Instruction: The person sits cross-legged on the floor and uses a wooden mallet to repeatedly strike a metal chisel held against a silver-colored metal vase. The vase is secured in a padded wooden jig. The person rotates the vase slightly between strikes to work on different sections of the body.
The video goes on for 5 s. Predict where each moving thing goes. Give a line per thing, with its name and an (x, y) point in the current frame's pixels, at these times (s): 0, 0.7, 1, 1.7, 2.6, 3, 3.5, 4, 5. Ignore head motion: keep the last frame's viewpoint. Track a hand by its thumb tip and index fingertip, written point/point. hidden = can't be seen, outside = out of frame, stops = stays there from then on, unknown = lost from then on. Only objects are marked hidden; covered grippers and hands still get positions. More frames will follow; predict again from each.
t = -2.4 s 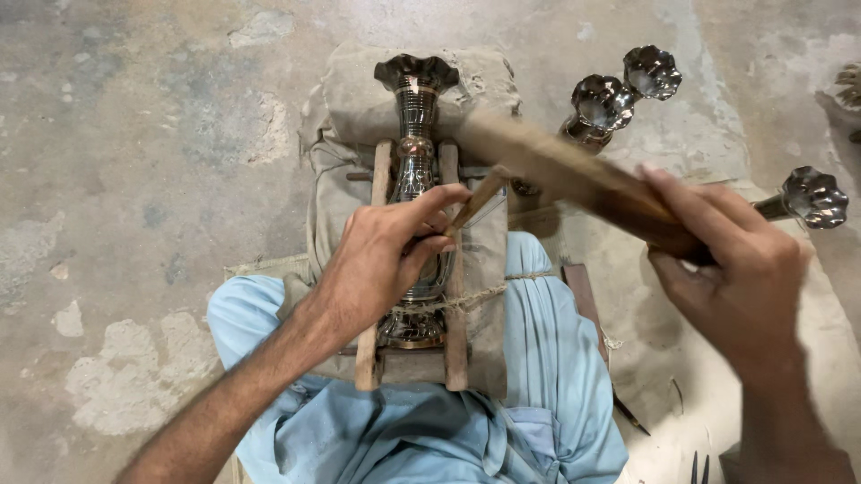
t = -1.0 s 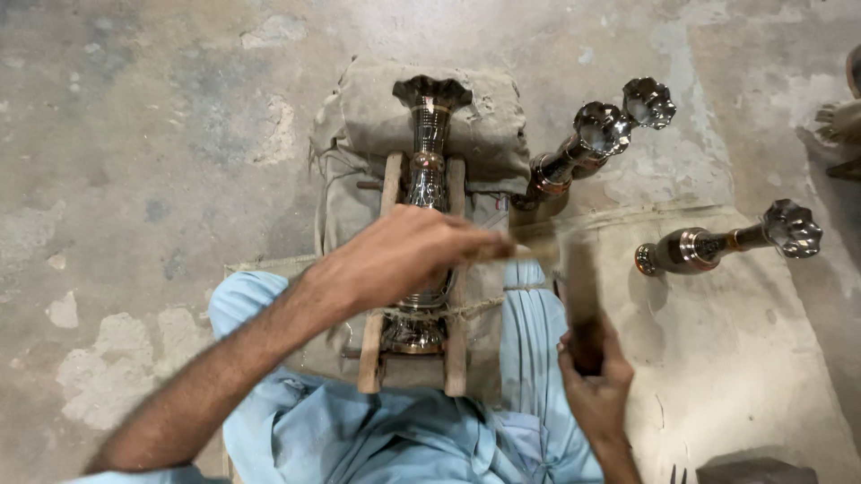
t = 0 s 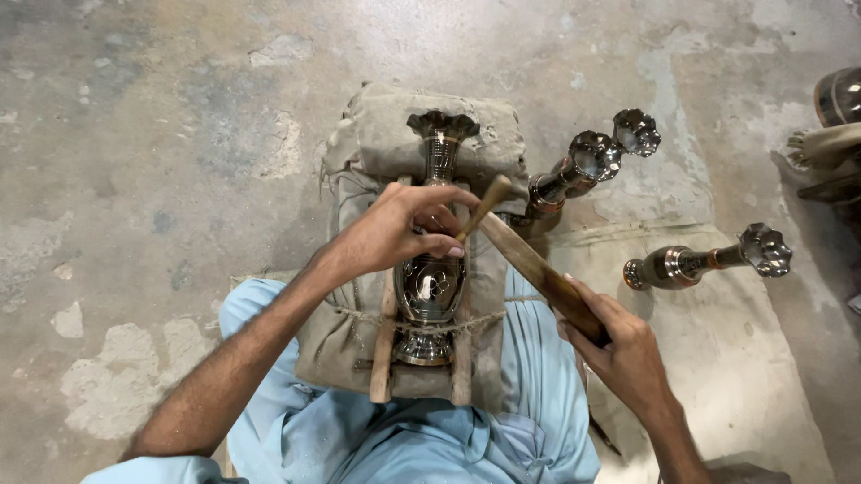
wooden mallet: (541, 276) (610, 211) (609, 164) (603, 184) (641, 337) (561, 298) (644, 250) (600, 163) (556, 162)
slim engraving chisel: (483, 208) (490, 212) (476, 202) (492, 213) (523, 280) (514, 229) (511, 228) (474, 202) (463, 208)
left hand: (458, 249)/(478, 201) (465, 250)/(488, 205) (459, 246)/(468, 202) (467, 254)/(487, 208) (476, 287)/(516, 269) (475, 259)/(508, 221) (475, 257)/(506, 219) (462, 248)/(468, 202) (461, 253)/(455, 203)
right hand: (560, 328)/(570, 273) (638, 272)/(652, 205) (629, 245)/(639, 178) (619, 269)/(634, 191) (612, 343)/(623, 326) (600, 354)/(596, 297) (643, 294)/(661, 244) (651, 226)/(623, 154) (654, 201)/(607, 146)

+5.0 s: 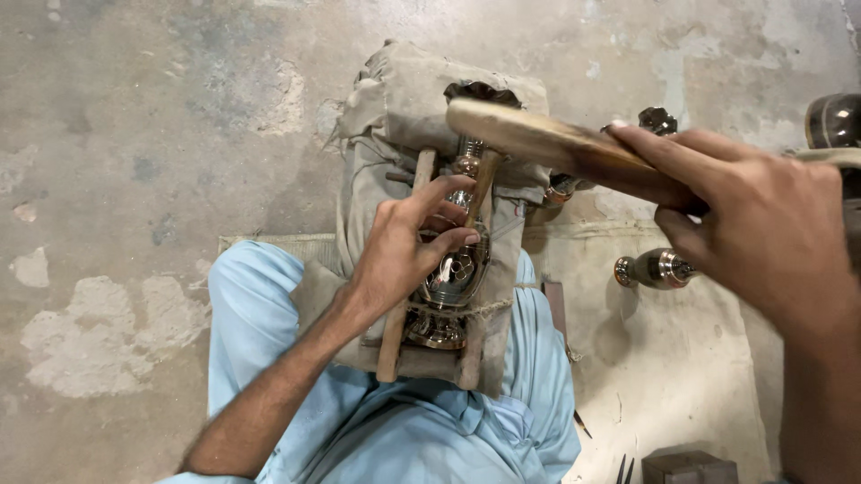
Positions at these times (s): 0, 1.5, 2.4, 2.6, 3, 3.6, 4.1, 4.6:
wooden mallet: (579, 153) (668, 324) (616, 259) (628, 255) (674, 233) (651, 214) (632, 149) (558, 100)
slim engraving chisel: (480, 190) (527, 268) (525, 218) (526, 220) (524, 218) (519, 212) (497, 192) (450, 184)
left hand: (473, 236)/(473, 184) (472, 271)/(523, 258) (480, 244)/(523, 206) (480, 246)/(524, 213) (479, 246)/(519, 212) (479, 247)/(511, 206) (475, 235)/(490, 188) (463, 235)/(449, 186)
right hand: (671, 203)/(635, 142) (632, 329)/(649, 313) (629, 320)/(650, 261) (652, 322)/(679, 259) (650, 298)/(691, 237) (671, 280)/(698, 221) (689, 203)/(687, 138) (656, 142)/(617, 71)

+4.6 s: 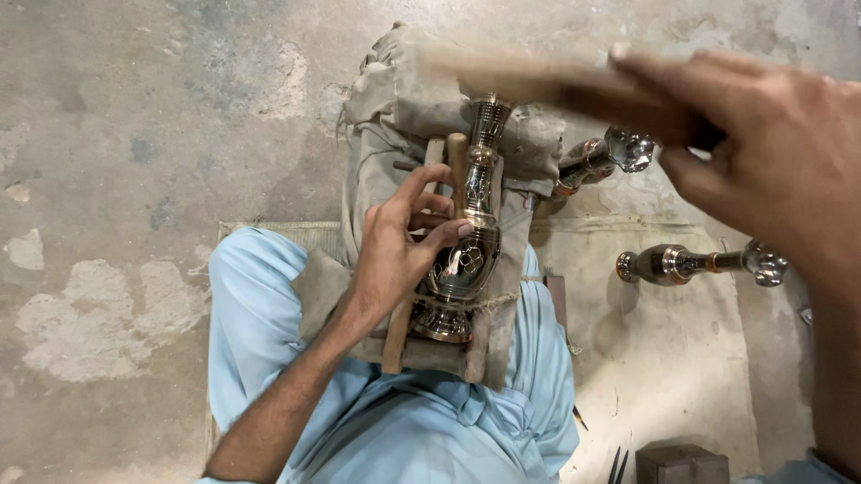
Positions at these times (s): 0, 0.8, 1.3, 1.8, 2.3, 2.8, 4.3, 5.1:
wooden mallet: (572, 91) (611, 70) (697, 159) (680, 302) (587, 255) (634, 211) (640, 122) (608, 54)
slim engraving chisel: (457, 175) (465, 188) (515, 212) (533, 259) (512, 192) (516, 200) (491, 188) (459, 182)
left hand: (469, 227)/(456, 177) (470, 232)/(459, 180) (481, 248)/(506, 202) (471, 259)/(521, 246) (476, 230)/(508, 179) (478, 235)/(514, 191) (476, 233)/(486, 177) (468, 227)/(455, 176)
right hand: (670, 137)/(635, 63) (671, 155)/(644, 73) (668, 249)/(694, 191) (646, 298)/(653, 287) (616, 313)/(621, 251) (686, 270)/(705, 215) (717, 195)/(716, 111) (679, 142)/(653, 31)

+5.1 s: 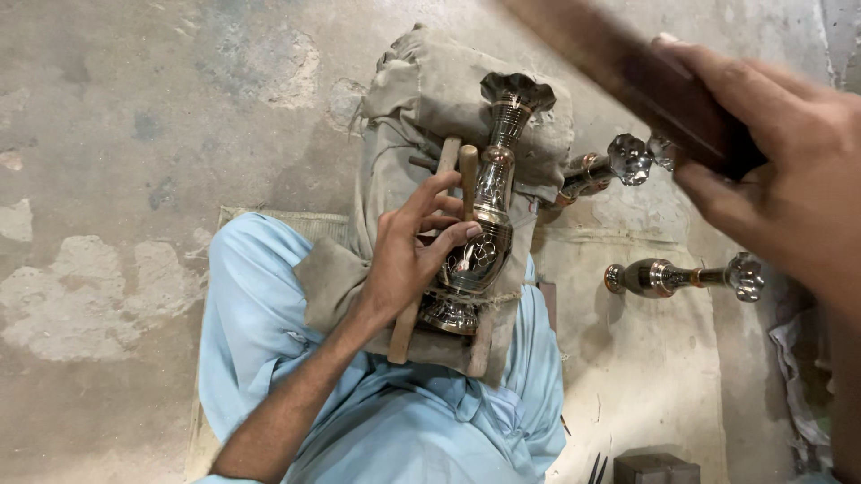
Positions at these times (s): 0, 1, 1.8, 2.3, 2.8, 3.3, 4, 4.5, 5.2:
wooden mallet: (626, 70) (487, 137) (559, 150) (664, 193) (699, 336) (585, 245) (610, 110) (589, 85) (454, 84)
slim engraving chisel: (468, 183) (435, 195) (476, 192) (522, 219) (534, 277) (484, 186) (475, 185) (469, 185) (425, 202)
left hand: (474, 227)/(465, 177) (468, 229)/(437, 187) (476, 234)/(470, 184) (487, 251)/(518, 209) (480, 256)/(528, 258) (472, 233)/(478, 177) (472, 231)/(472, 176) (471, 230)/(463, 178) (459, 235)/(426, 194)
right hand: (684, 157)/(670, 51) (592, 123)/(536, 99) (666, 204)/(641, 130) (664, 257)/(709, 186) (660, 306)/(688, 286) (636, 304)/(621, 243) (693, 198)/(682, 98) (670, 175)/(655, 79) (598, 139)/(541, 50)

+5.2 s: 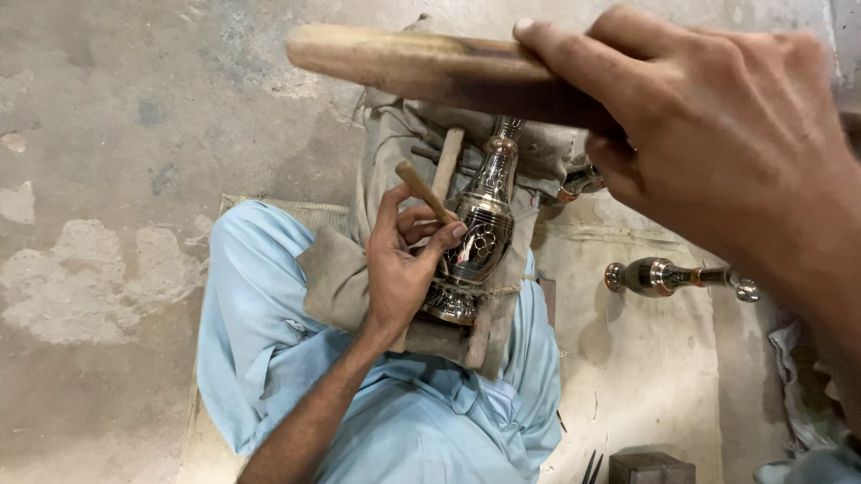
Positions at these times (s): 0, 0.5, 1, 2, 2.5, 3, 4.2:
wooden mallet: (457, 73) (548, 168) (433, 124) (597, 127) (587, 208) (603, 262) (558, 125)
slim engraving chisel: (426, 194) (429, 205) (428, 206) (486, 198) (520, 221) (532, 256) (454, 187)
left hand: (459, 228)/(427, 186) (460, 232)/(426, 194) (461, 233)/(428, 202) (477, 238)/(482, 186) (489, 248)/(524, 206) (481, 258)/(533, 245) (462, 230)/(451, 177)
right hand: (600, 131)/(545, 40) (658, 169)/(597, 135) (596, 167)/(557, 92) (677, 224)/(682, 144) (651, 271)/(654, 210) (633, 312)/(649, 274) (668, 158)/(622, 90)

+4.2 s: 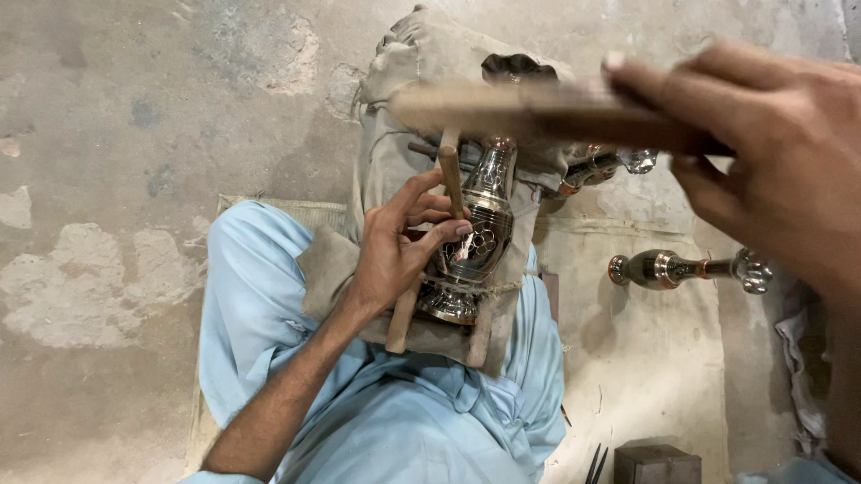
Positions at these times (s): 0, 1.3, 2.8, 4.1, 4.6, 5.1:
wooden mallet: (558, 117) (552, 121) (669, 296) (574, 136) (596, 214) (604, 257)
slim engraving chisel: (453, 183) (435, 192) (528, 241) (470, 195) (511, 222) (529, 245)
left hand: (463, 226)/(451, 172) (459, 230)/(441, 186) (477, 248)/(531, 232) (470, 230)/(467, 184) (486, 247)/(516, 208) (485, 262)/(535, 237)
right hand: (672, 150)/(624, 80) (675, 185)/(623, 93) (625, 316)/(660, 272) (661, 219)/(637, 133) (662, 276)/(681, 207) (644, 310)/(673, 267)

